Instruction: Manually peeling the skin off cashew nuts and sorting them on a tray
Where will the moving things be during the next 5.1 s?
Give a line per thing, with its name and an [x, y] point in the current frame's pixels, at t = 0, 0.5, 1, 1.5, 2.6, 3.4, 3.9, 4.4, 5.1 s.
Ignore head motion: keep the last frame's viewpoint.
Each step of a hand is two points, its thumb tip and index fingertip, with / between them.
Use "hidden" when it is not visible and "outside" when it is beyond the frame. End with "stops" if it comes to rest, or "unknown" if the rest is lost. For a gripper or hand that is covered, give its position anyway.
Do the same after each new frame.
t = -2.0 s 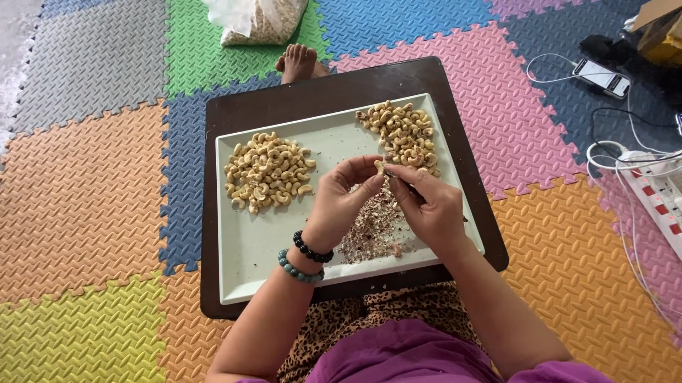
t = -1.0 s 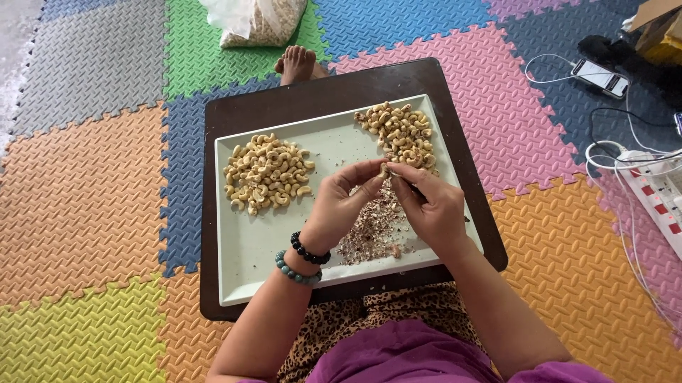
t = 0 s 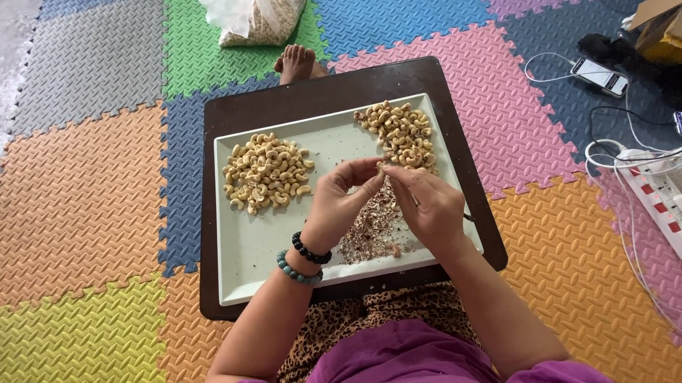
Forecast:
small dark peeling knife: [413, 197] [418, 192] [445, 188] [449, 189] [419, 193] [419, 195] [420, 194] [422, 192] [416, 192]
left hand: [383, 177]/[380, 161] [375, 172]/[382, 158] [290, 147]/[290, 135] [385, 162]/[391, 158] [380, 170]/[380, 154] [382, 170]/[381, 162] stops
right hand: [389, 178]/[385, 169] [396, 176]/[392, 166] [426, 166]/[424, 153] [428, 167]/[426, 154] [395, 179]/[392, 167] [394, 181]/[390, 169] [392, 182]/[389, 173] [396, 176]/[396, 162] [392, 178]/[390, 167]

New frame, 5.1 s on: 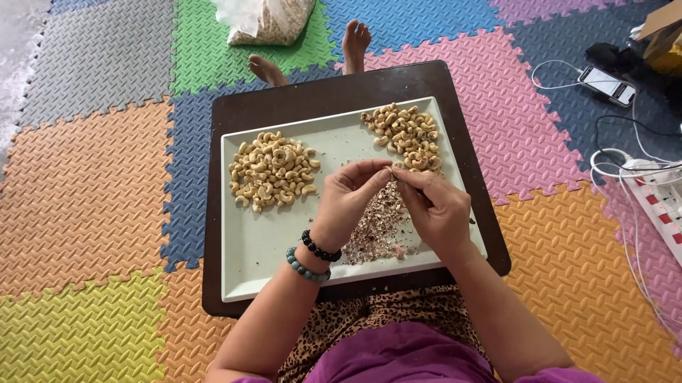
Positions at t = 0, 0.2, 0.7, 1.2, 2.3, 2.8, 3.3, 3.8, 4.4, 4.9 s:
left hand: [389, 174]/[389, 163] [391, 175]/[391, 163] [393, 177]/[394, 164] [391, 177]/[395, 166] [388, 177]/[391, 165] [389, 180]/[395, 167] [389, 186]/[388, 143] [388, 178]/[390, 161] [390, 179]/[385, 165] [395, 181]/[392, 164]

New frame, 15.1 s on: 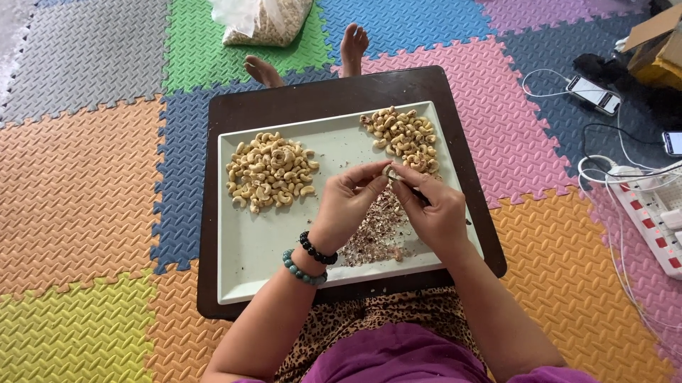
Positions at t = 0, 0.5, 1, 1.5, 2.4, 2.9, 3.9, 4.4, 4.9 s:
small dark peeling knife: [419, 196] [420, 196] [418, 192] [421, 195] [428, 194] [443, 187] [423, 194] stops
left hand: [388, 180]/[388, 162] [389, 181]/[390, 167] [391, 179]/[391, 166] [391, 179]/[390, 165] [392, 180]/[392, 166] [303, 148]/[300, 129] [389, 170]/[391, 157] [389, 171]/[390, 158] [387, 175]/[389, 163]
right hand: [394, 181]/[395, 164] [396, 177]/[393, 168] [399, 177]/[397, 166] [395, 178]/[395, 163] [405, 172]/[401, 163] [431, 166]/[428, 155] [401, 175]/[396, 166] [401, 175]/[399, 163] [396, 180]/[396, 169]

